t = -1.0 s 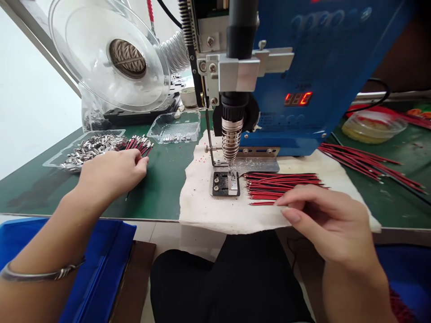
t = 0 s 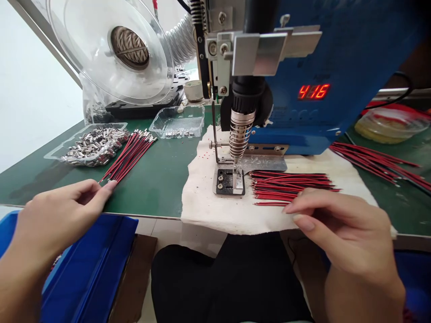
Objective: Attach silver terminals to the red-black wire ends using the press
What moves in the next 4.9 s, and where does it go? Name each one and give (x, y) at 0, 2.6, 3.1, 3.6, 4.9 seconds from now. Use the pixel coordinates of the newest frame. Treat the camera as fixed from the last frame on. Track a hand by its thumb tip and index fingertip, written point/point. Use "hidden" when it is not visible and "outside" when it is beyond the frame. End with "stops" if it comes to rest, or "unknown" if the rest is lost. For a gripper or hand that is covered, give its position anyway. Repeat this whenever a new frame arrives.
red-black wire with silver tip: hidden hidden hidden (292, 181) (308, 129)
small silver terminal: hidden hidden (185, 153) (215, 154) (229, 167)
right hand: (283, 208)/(289, 220) (279, 193)/(274, 186) (281, 191)/(274, 190) (259, 180)/(273, 185) (326, 98)/(310, 98)

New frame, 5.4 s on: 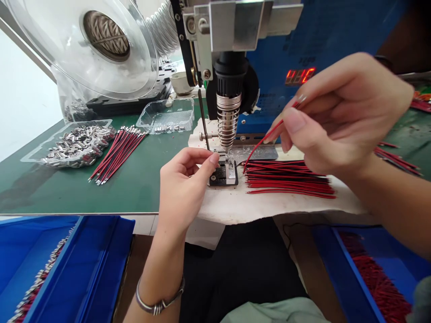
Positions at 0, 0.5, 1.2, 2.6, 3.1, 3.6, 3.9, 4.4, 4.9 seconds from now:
red-black wire with silver tip: (271, 133) (275, 140) (291, 149) (282, 163) (291, 169) (296, 171) (292, 167) (290, 160) (281, 161)
right hand: (282, 103)/(288, 120) (257, 141)/(263, 133) (246, 148)/(257, 168) (233, 150)/(250, 163) (242, 151)/(262, 167) (246, 149)/(267, 166) (244, 148)/(262, 164) (245, 142)/(264, 159) (241, 144)/(252, 158)

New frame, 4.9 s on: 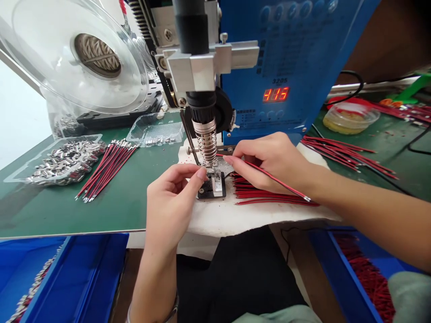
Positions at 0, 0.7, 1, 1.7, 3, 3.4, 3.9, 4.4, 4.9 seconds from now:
red-black wire with silver tip: (265, 173) (277, 171) (272, 176) (267, 174) (272, 171) (265, 175) (258, 167) (257, 157) (254, 160)
left hand: (208, 166)/(204, 174) (209, 169)/(203, 174) (204, 166)/(197, 179) (206, 167)/(199, 179) (205, 167)/(198, 179) (205, 167)/(198, 179) (206, 167)/(198, 179) (207, 168)/(200, 178) (199, 162)/(192, 176)
right hand: (226, 158)/(239, 171) (225, 163)/(235, 174) (227, 174)/(238, 179) (229, 171)/(237, 174) (228, 171)/(233, 172) (249, 164)/(227, 180) (256, 171)/(232, 171) (226, 172)/(237, 177) (227, 170)/(229, 178)

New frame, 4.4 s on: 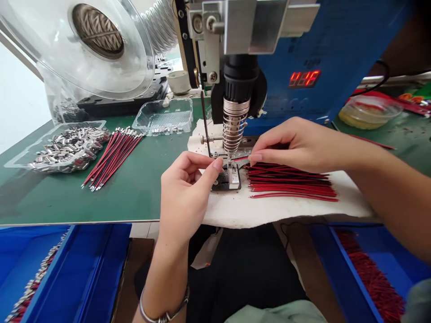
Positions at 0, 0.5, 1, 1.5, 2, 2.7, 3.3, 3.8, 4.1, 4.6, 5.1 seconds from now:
red-black wire with silver tip: (277, 148) (274, 151) (274, 153) (262, 150) (262, 151) (269, 161) stops
small silver terminal: (225, 161) (219, 157) (219, 153) (222, 156) (226, 161) stops
left hand: (223, 157)/(215, 168) (216, 152)/(207, 166) (220, 145)/(206, 162) (225, 148)/(211, 163) (225, 152)/(218, 163) (224, 154)/(221, 162) (223, 159)/(220, 168) stops
right hand: (245, 162)/(252, 170) (245, 161)/(243, 170) (246, 162)/(237, 169) (237, 168)/(245, 175) (238, 165)/(239, 171) (239, 166)/(255, 172) (237, 165)/(253, 173) (239, 162)/(249, 175) stops

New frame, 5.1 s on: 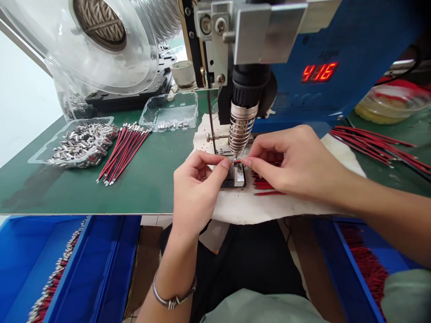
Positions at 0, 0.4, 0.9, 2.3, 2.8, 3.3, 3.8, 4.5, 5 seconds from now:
left hand: (228, 159)/(225, 167) (230, 158)/(225, 167) (229, 159)/(225, 168) (231, 157)/(227, 166) (231, 156)/(227, 167) (232, 153)/(228, 167) (227, 151)/(227, 166) (218, 147)/(219, 173) (216, 147)/(219, 174)

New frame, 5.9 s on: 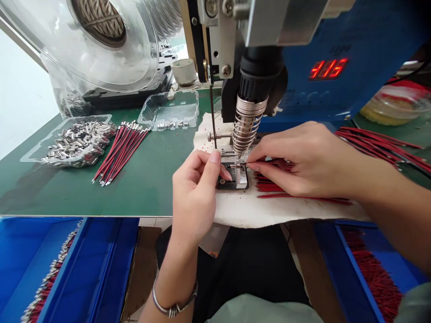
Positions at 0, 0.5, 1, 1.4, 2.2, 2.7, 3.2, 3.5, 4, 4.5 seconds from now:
left hand: (218, 148)/(220, 176) (218, 148)/(222, 177) (217, 151)/(222, 177) (221, 149)/(222, 176) (226, 147)/(221, 177) stops
right hand: (254, 164)/(257, 176) (253, 158)/(255, 170) (255, 156)/(256, 166) (254, 157)/(254, 166) (253, 157)/(253, 167) (254, 157)/(254, 167) (253, 155)/(252, 164) (254, 156)/(252, 163) stops

